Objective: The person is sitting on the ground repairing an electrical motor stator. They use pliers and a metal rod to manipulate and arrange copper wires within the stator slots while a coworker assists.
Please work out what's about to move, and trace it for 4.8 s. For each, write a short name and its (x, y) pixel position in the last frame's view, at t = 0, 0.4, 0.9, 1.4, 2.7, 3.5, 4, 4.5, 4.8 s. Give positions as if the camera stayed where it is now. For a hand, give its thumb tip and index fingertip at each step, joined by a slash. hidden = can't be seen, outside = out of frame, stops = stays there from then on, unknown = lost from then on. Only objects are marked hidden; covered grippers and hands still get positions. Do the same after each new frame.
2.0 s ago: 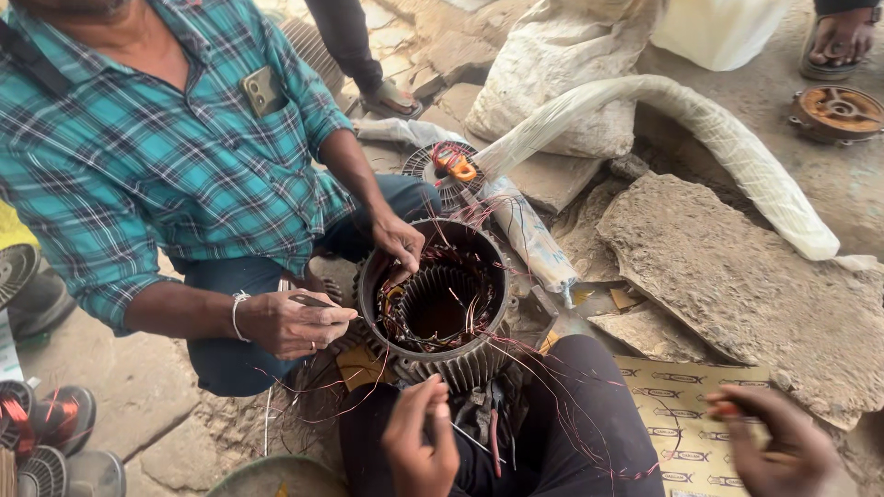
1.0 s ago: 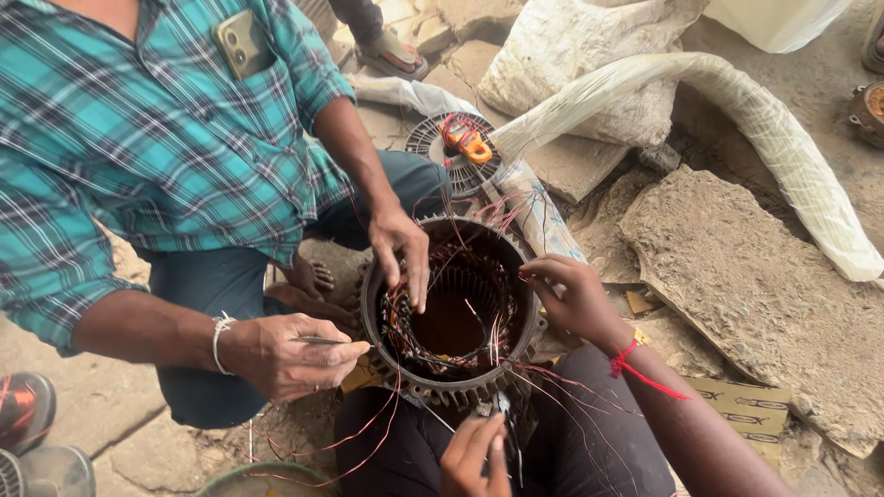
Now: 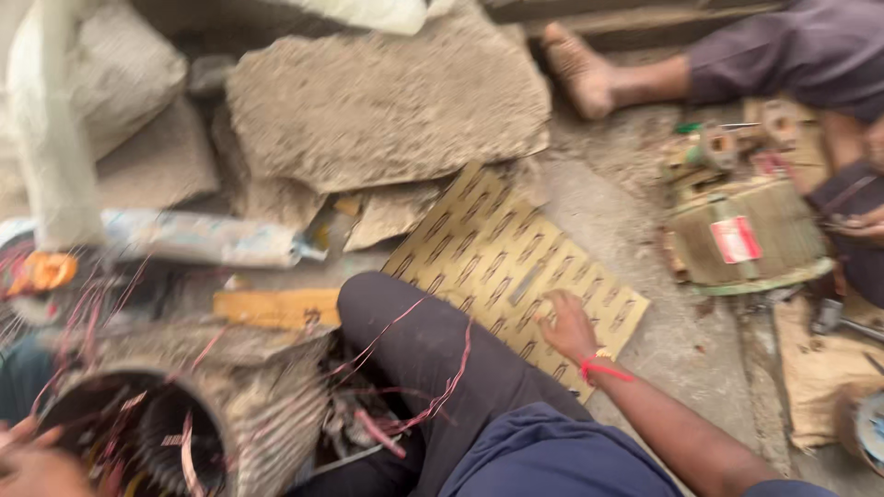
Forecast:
pliers with pink handle: (376, 428) (376, 428) (366, 392) (370, 383) (212, 435) (158, 449) (144, 452) (194, 466) (187, 444)
left hand: (91, 376)/(103, 361) (58, 416)/(63, 403) (78, 444)/(77, 426) (80, 461)/(79, 445) (65, 477)/(73, 458) (67, 480)/(77, 464) (54, 495)/(71, 477) outside/(98, 496) outside/(80, 496)
right hand: (540, 318)/(546, 295) (527, 329)/(529, 327) (388, 438)/(380, 420) (389, 398)/(384, 388) (275, 440)/(240, 455) (202, 441)/(177, 453) (190, 452)/(203, 450) (242, 473)/(241, 472) (228, 443)/(220, 430)

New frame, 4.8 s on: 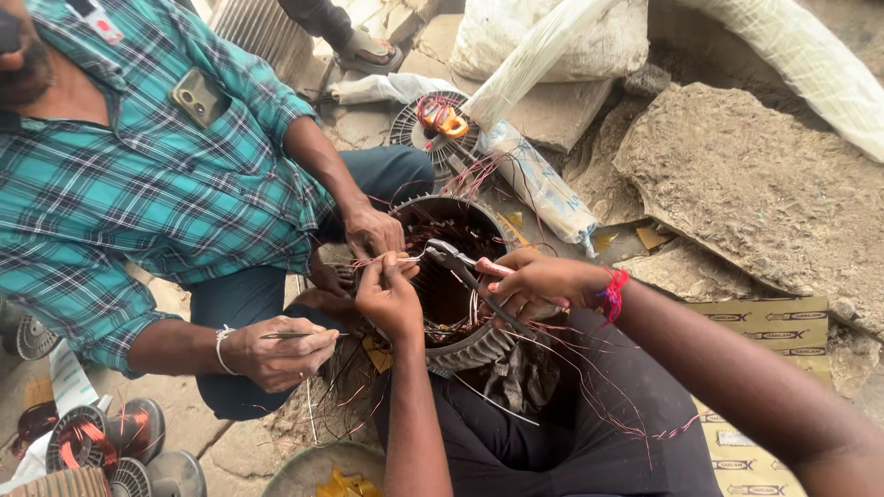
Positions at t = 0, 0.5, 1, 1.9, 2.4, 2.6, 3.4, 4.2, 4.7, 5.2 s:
pliers with pink handle: (477, 272) (459, 269) (443, 264) (520, 422) hidden hidden hidden hidden hidden hidden
white insulation sleeve: (495, 403) (495, 403) (495, 403) (495, 403) (495, 403) (495, 403) (495, 403) (495, 403) (495, 403) (504, 385)
left hand: (390, 254)/(400, 252) (387, 259)/(396, 255) (389, 260)/(394, 256) outside (445, 342)/(431, 319) (460, 244)/(458, 245) (462, 212)/(458, 214) (454, 209)/(452, 209) (445, 213)/(443, 202) unknown
right hand: (493, 292)/(482, 283) (478, 285)/(473, 286) (462, 287)/(475, 282) (548, 432)/(552, 421) (539, 422)/(533, 412) (544, 408)/(545, 402) (550, 400)/(550, 393) (545, 390)/(549, 388) (533, 406)/(534, 414) (551, 415)/(550, 413)

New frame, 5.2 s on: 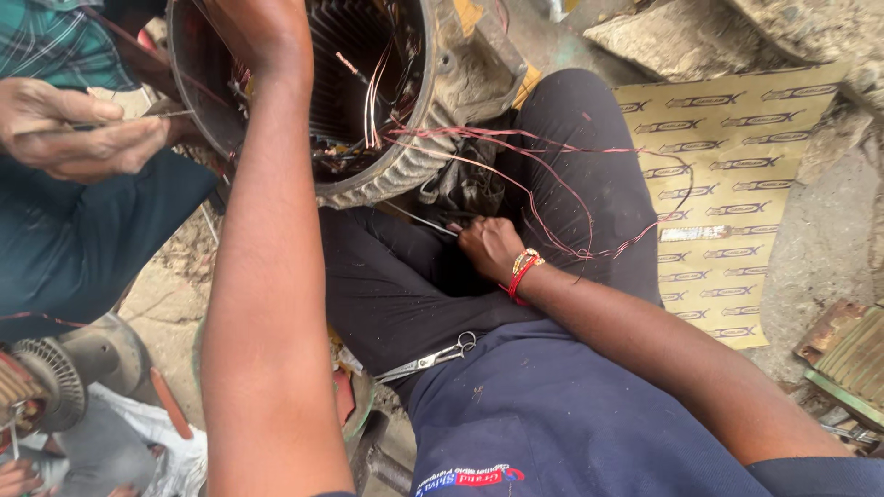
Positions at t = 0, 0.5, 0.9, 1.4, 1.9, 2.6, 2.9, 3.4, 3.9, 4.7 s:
white insulation sleeve: (425, 221) (486, 304) (574, 274) (391, 115) outside outside outside outside outside outside
right hand: (476, 245)/(476, 242) (537, 356)/(516, 350) (653, 239)/(644, 237) (408, 133)/(391, 116) (339, 19)/(339, 6) outside outside (283, 0)/outside outside outside

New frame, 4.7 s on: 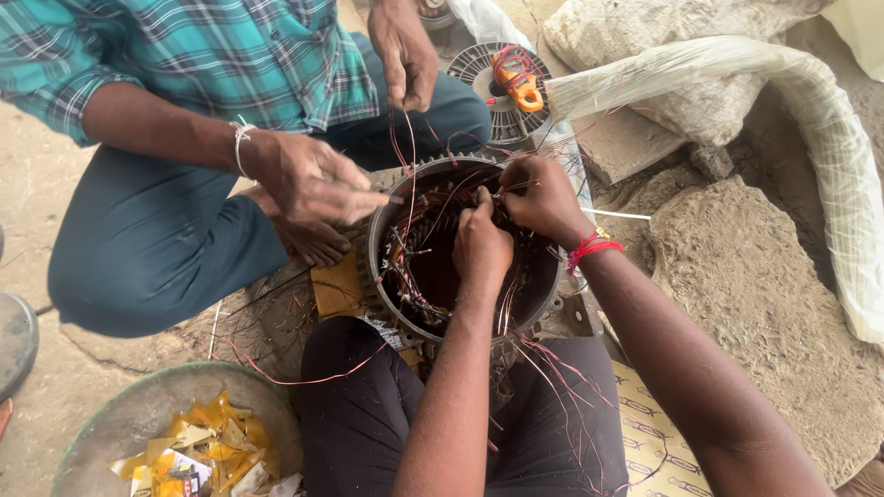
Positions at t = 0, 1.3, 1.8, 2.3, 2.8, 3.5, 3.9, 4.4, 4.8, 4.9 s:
white insulation sleeve: (586, 210) (580, 406) (397, 429) (354, 463) (397, 486) (403, 483) (411, 470) (377, 465) outside outside
steel scissors: outside outside outside (496, 490) outside outside outside outside (404, 496) outside
left hand: (495, 233)/(482, 188) (467, 460)/(467, 461) outside outside outside outside outside outside outside outside
right hand: (508, 194)/(505, 185) (581, 494)/(593, 495) outside (548, 494)/(543, 484) outside outside outside outside outside outside

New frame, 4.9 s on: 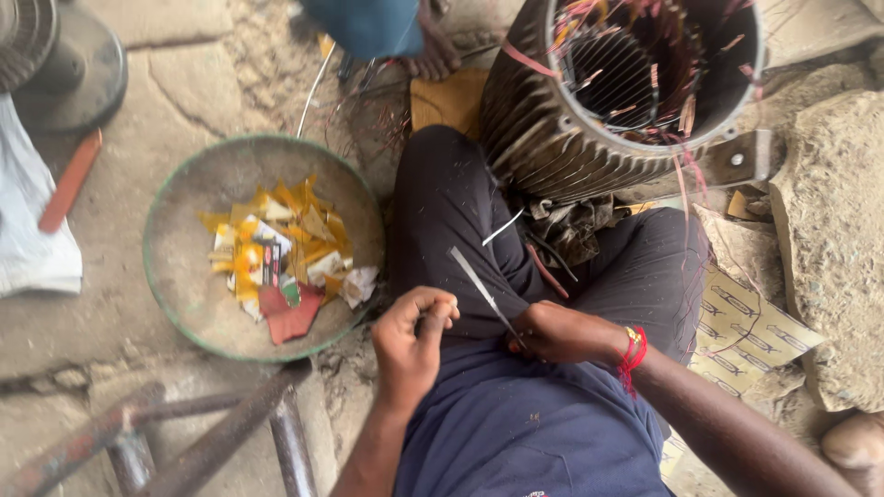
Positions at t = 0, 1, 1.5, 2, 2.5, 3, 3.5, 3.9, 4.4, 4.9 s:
white insulation sleeve: (458, 298) (687, 310) (840, 221) (803, 64) (779, 45) (776, 39) (771, 45) (737, 37) (729, 45) (765, 37)
steel scissors: (488, 295) (461, 341) stops
left hand: (448, 301)/(453, 304) (704, 304)/(677, 313) (824, 206)/(816, 208) (708, 46)/(721, 26) (714, 33)/(733, 14) (724, 27)/(729, 20) (721, 27)/(724, 19) stops
right hand: (513, 343)/(519, 348) (677, 310)/(698, 300) (811, 220)/(816, 207) (809, 63)/(807, 59) (778, 45)/(783, 33) (775, 39)/(785, 28) (764, 42)/(775, 32) (724, 43)/(728, 41) (723, 47)/(708, 54) (753, 38)/(750, 39)

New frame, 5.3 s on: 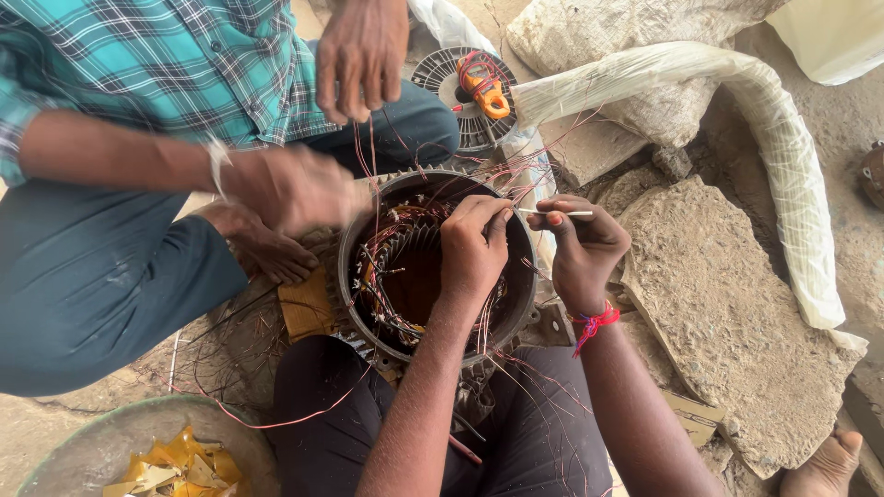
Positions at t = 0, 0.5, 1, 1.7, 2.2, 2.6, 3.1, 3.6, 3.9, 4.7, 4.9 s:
white insulation sleeve: (555, 213) (542, 218) (529, 217) (492, 214) (486, 213) (491, 204) (507, 177) hidden hidden hidden hidden
short white insulation sleeve piece: (402, 415) (402, 415) (402, 415) (402, 415) (402, 415) (402, 415) (402, 415) (402, 415) (402, 415) (387, 428) (474, 463)
left hand: (506, 210)/(507, 201) (505, 210)/(506, 200) (501, 212)/(506, 200) (480, 213)/(482, 195) (462, 216)/(466, 193) (467, 207)/(478, 191) (485, 182)/(490, 177) (473, 186)/(474, 183) (480, 181)/(482, 178) (390, 448)/(395, 425) (430, 416)/(433, 385)
right hand: (554, 210)/(553, 205) (538, 215)/(539, 210) (535, 217)/(533, 213) (506, 219)/(504, 212) (471, 221)/(473, 212) (493, 212)/(493, 196) (509, 177)/(518, 175) (501, 165)/(512, 166) (507, 165)/(516, 149) (405, 438)/(392, 425) (480, 477)/(472, 470)

